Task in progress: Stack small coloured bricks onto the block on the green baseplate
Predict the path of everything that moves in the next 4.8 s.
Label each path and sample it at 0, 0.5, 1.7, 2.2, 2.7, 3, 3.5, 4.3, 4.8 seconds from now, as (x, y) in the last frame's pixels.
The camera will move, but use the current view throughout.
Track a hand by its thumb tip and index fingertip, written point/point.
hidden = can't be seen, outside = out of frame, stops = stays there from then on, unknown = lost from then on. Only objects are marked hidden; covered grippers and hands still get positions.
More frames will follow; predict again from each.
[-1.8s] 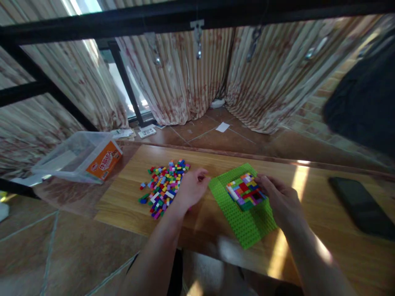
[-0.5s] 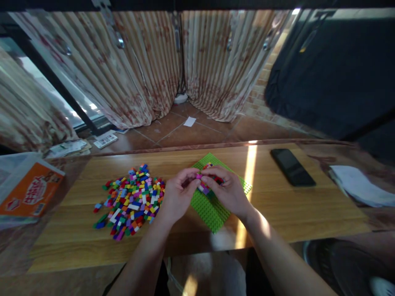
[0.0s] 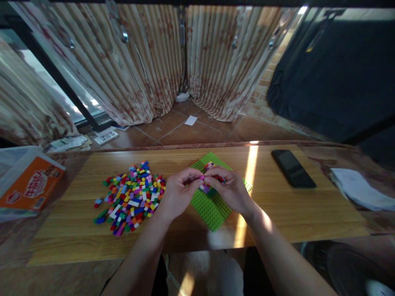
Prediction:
small pink brick: (202, 178) (218, 166) (197, 175) hidden hidden hidden hidden hidden hidden
left hand: (204, 181)/(204, 179) (191, 174)/(192, 174) (192, 180)/(197, 177) (192, 181)/(198, 178) (192, 182)/(198, 178) (192, 183)/(198, 178) (192, 182)/(197, 178) (192, 183)/(198, 179) (190, 181)/(193, 173)
right hand: (205, 178)/(202, 181) (220, 168)/(218, 168) (201, 176)/(199, 175) (199, 177)/(199, 177) (200, 177)/(201, 178) (199, 177)/(202, 178) (202, 176)/(202, 178) (201, 175)/(202, 177) (211, 168)/(209, 168)

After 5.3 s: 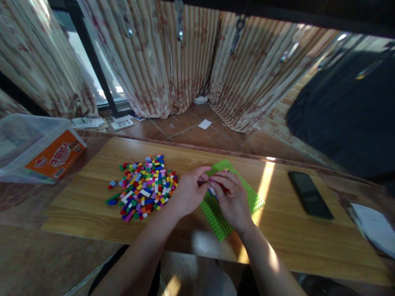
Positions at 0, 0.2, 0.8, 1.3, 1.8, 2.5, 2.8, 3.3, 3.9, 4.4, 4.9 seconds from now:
left hand: (208, 184)/(213, 171) (209, 185)/(212, 173) (199, 183)/(204, 178) (200, 186)/(206, 179) (200, 186)/(206, 180) (199, 184)/(206, 179) (200, 183)/(207, 179) (207, 181)/(212, 178) (201, 181)/(207, 181) (210, 180)/(212, 183) (209, 180)/(212, 184)
right hand: (212, 182)/(207, 180) (213, 182)/(208, 180) (213, 183)/(210, 182) (212, 181)/(211, 182) (212, 182)/(210, 183) (223, 179)/(219, 177) (219, 180)/(216, 178) (212, 182)/(209, 179) (212, 186)/(212, 188) stops

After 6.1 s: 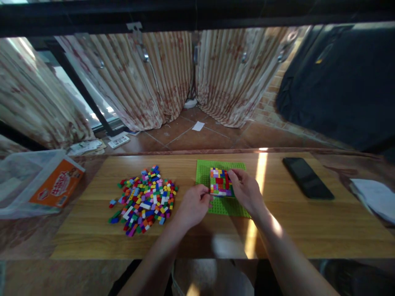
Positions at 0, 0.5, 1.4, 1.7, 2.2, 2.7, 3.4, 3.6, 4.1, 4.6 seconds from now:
green baseplate with multicoloured block: (222, 187) (214, 188) stops
small orange brick: hidden hidden (191, 175) (207, 179) (219, 174) (225, 178) (229, 174) (224, 178) hidden hidden
small pale blue brick: hidden hidden hidden (203, 175) (204, 174) (191, 172) stops
left hand: (209, 197)/(214, 198) (169, 176)/(173, 174) (190, 176)/(190, 165) (206, 183)/(207, 169) (203, 176)/(203, 169) (193, 175)/(194, 169) stops
right hand: (231, 171)/(227, 173) (220, 177)/(221, 174) (219, 176)/(212, 172) (211, 181)/(204, 177) (223, 176)/(217, 174) (229, 179)/(224, 176) (231, 176)/(226, 174) (226, 180)/(221, 175) (217, 186)/(213, 188) (222, 183)/(219, 183)

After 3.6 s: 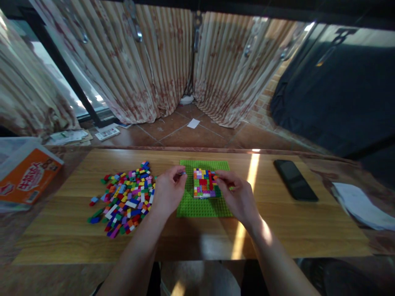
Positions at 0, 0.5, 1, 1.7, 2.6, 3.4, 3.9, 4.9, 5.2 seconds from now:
small pale blue brick: (185, 173) (183, 173) (183, 173) (183, 173) (199, 181) (202, 187) stops
left hand: (185, 175)/(186, 170) (184, 176)/(186, 169) (183, 176)/(187, 169) (184, 177)/(187, 170) (198, 183)/(202, 172) (192, 182)/(195, 178) (195, 184)/(198, 179) stops
right hand: (218, 180)/(213, 175) (208, 185)/(204, 187) (214, 183)/(210, 183) (210, 180)/(210, 176) (204, 186)/(196, 176) (204, 189)/(200, 186) (203, 188)/(199, 184) (203, 188)/(197, 186) (203, 188)/(197, 188)

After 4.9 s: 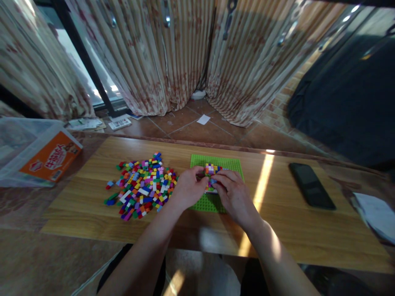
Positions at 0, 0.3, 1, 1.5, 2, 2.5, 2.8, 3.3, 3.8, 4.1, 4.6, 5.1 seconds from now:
light blue brick: hidden hidden hidden hidden hidden hidden hidden hidden (188, 174) (217, 181) (236, 167) (225, 169)
left hand: (207, 179)/(208, 172) (207, 178)/(209, 172) (211, 179)/(209, 174) (211, 180)/(207, 174) (211, 179)/(207, 174) (144, 157)/(147, 152) (133, 172)/(132, 171) (135, 179)/(136, 178) (189, 174)/(190, 175) (219, 180)/(217, 181) (206, 172)/(204, 172) (203, 173)/(202, 172)
right hand: (215, 182)/(209, 180) (215, 183)/(208, 183) (217, 182)/(210, 177) (223, 180)/(220, 181) (227, 176)/(225, 176) (225, 176)/(223, 176) (225, 176)/(223, 177) (223, 177)/(221, 177) (230, 175)/(227, 170) (219, 186)/(214, 180) (237, 170)/(234, 166) (229, 170)/(224, 167)

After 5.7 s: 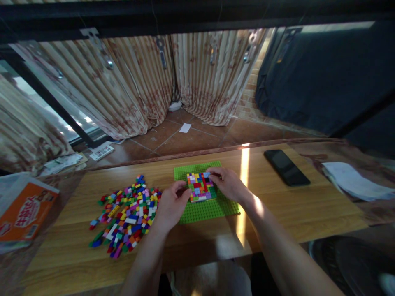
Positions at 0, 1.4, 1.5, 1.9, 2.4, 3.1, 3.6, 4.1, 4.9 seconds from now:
small lime green brick: hidden hidden hidden hidden hidden (186, 196) (214, 175) (211, 176) (208, 180)
left hand: (190, 189)/(190, 186) (147, 186)/(151, 180) (129, 189)/(134, 182) (118, 207)/(126, 199) (122, 205)/(127, 204) (187, 197)/(189, 187) (180, 188)/(181, 183) (182, 191)/(184, 187) (181, 192)/(184, 187)
right hand: (210, 175)/(205, 177) (218, 172)/(216, 171) (218, 173)/(217, 171) (216, 176)/(217, 175) (214, 176)/(214, 175) (188, 201)/(179, 192) (214, 177)/(213, 171) (214, 179)/(210, 175) (210, 179)/(205, 178)

